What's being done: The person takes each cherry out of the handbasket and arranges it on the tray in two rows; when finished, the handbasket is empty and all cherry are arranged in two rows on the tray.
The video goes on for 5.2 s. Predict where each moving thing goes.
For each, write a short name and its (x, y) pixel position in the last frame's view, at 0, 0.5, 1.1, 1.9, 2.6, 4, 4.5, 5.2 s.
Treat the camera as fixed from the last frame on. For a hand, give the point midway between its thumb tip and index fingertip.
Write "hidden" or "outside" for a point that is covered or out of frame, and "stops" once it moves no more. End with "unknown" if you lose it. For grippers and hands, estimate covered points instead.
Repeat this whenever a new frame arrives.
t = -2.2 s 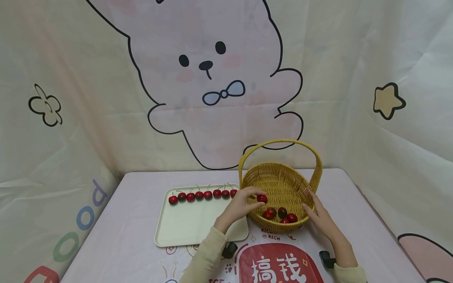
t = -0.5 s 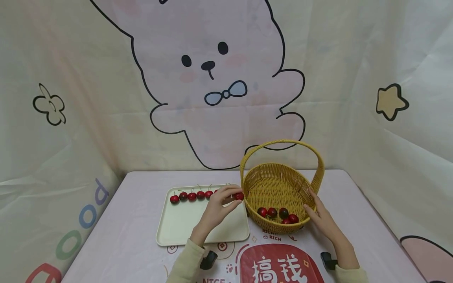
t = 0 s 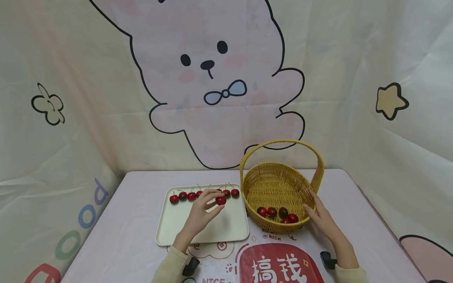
red cherry: (221, 200) (202, 207) (178, 211) (171, 215) stops
left hand: (227, 202) (207, 209) (182, 213) (175, 216) (175, 216) (210, 213) (240, 214) (268, 205)

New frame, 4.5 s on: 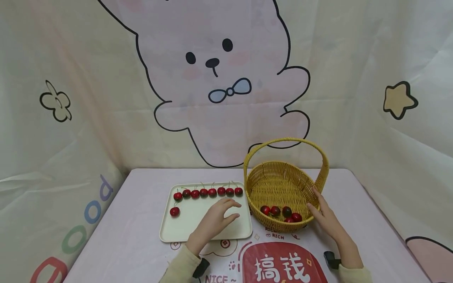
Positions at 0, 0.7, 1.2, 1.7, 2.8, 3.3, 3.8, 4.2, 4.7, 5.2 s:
red cherry: (265, 210) (265, 210) (265, 210) (266, 210) (269, 206) (270, 201) (271, 191) (268, 191) (262, 192) (247, 194)
left hand: (243, 212) (271, 204) (277, 207) (277, 211) (276, 208) (278, 202) (279, 193) (276, 193) (268, 193) (252, 195)

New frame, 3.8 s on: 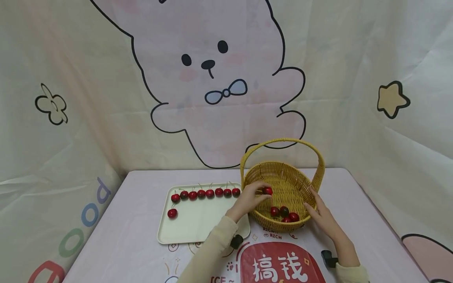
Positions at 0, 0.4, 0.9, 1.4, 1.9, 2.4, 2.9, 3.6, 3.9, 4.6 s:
red cherry: (268, 191) (265, 191) (258, 192) (244, 194) (228, 199) (209, 205) (192, 206) (182, 211) stops
left hand: (276, 193) (273, 193) (264, 193) (249, 195) (232, 200) (216, 207) (198, 208) (189, 214) stops

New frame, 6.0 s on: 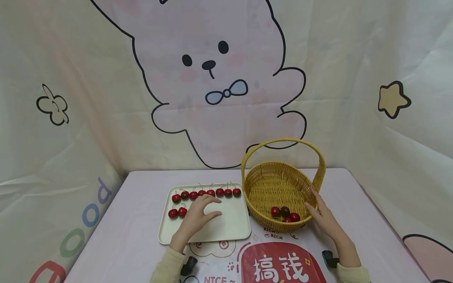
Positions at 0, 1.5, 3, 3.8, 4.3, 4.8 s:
dark red cherry: (275, 211) (275, 211) (276, 212) (280, 205) (281, 201) (278, 198)
left hand: (224, 210) (278, 209) (281, 214) (286, 207) (287, 204) (284, 200)

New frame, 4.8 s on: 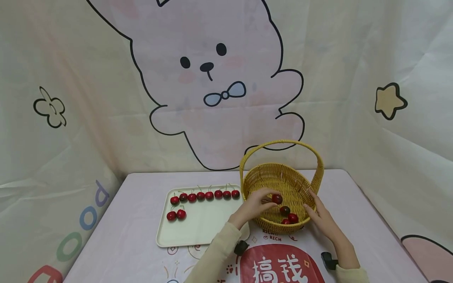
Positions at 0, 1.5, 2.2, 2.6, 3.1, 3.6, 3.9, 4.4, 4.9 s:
dark red cherry: (277, 199) (250, 205) (227, 209) (212, 209) (195, 208) (191, 212) stops
left hand: (283, 201) (258, 207) (232, 211) (216, 212) (199, 211) (196, 214) stops

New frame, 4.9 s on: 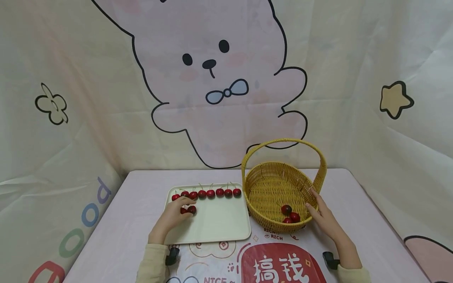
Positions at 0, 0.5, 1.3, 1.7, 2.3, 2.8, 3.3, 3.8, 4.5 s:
left hand: (197, 210) (208, 208) (242, 219) (267, 226) (288, 218) (291, 213) (293, 210) stops

